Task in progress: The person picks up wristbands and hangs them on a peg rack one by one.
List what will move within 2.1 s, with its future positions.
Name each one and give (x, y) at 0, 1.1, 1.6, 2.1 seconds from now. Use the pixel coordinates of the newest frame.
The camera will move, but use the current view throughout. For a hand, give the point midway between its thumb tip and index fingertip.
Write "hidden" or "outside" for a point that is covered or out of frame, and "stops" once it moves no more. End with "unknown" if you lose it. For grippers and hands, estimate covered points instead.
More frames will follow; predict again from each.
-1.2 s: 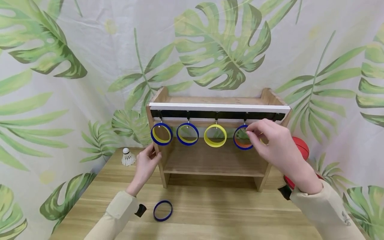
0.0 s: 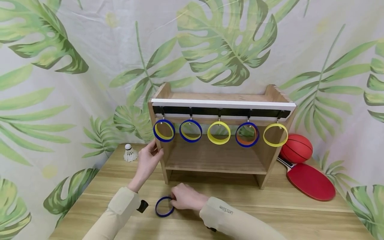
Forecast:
blue wristband: (165, 207) (213, 181) (262, 149) (278, 135)
right hand: (167, 201) (208, 169) (260, 140) (276, 127)

